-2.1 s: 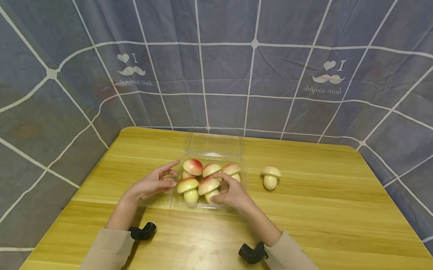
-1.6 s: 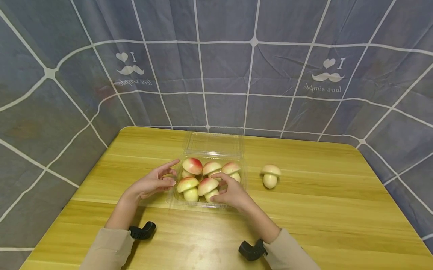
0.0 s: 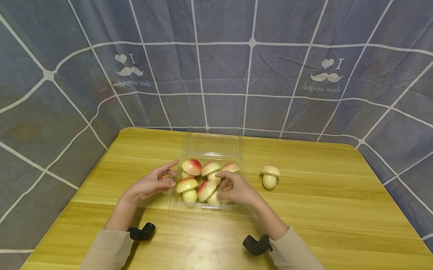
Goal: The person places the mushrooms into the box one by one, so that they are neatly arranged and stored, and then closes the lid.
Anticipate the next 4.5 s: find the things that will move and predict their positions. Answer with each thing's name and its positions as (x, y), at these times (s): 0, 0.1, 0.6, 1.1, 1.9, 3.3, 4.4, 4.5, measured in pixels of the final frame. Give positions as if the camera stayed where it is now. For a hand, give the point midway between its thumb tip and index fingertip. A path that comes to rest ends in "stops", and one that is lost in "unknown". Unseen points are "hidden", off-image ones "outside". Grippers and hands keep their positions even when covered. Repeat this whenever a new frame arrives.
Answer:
right hand: (214, 187) (217, 184) (236, 175) (249, 173) (269, 173) (277, 175) (270, 173) (269, 174)

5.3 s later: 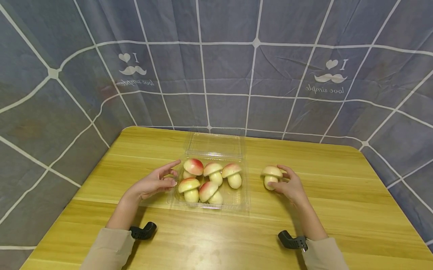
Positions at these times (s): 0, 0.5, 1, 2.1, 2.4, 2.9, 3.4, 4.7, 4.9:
pale yellow toy mushroom with blush cap: (271, 176) (270, 176) (265, 175) (254, 175) (252, 174) (246, 176) (238, 179) (229, 187) (229, 187)
right hand: (271, 175) (270, 173) (266, 172) (255, 173) (252, 173) (246, 174) (237, 179) (226, 187) (226, 187)

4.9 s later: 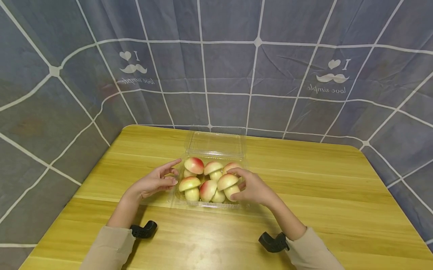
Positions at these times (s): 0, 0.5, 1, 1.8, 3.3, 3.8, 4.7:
left hand: (176, 171) (176, 171) (176, 171) (176, 171) (171, 166) (169, 155) (181, 145)
right hand: (226, 186) (226, 186) (227, 187) (229, 187) (246, 173) (255, 162) (245, 152)

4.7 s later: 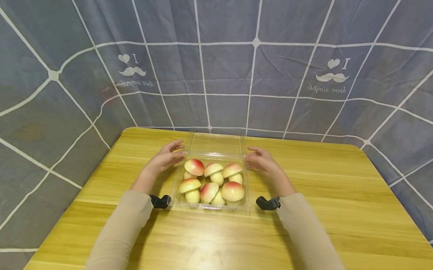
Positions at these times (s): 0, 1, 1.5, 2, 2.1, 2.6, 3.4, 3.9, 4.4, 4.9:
clear plastic box with hinged lid: (214, 174) (214, 172) (214, 167) (214, 164) (213, 164) (214, 164) (213, 172) (212, 176) (212, 180) (212, 180)
left hand: (181, 147) (183, 145) (180, 147) (178, 148) (178, 148) (178, 150) (179, 155) (176, 154) (177, 157) (176, 163)
right hand: (245, 153) (244, 151) (244, 149) (245, 151) (245, 151) (246, 154) (248, 157) (248, 156) (245, 165) (245, 166)

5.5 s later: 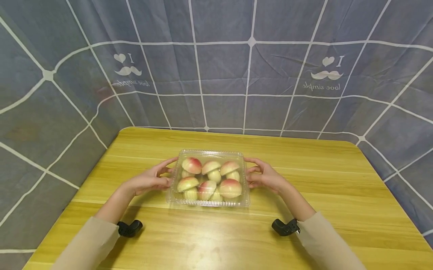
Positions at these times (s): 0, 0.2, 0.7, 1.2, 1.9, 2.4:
left hand: (171, 170) (170, 175) (170, 180) stops
right hand: (243, 169) (244, 174) (244, 185) stops

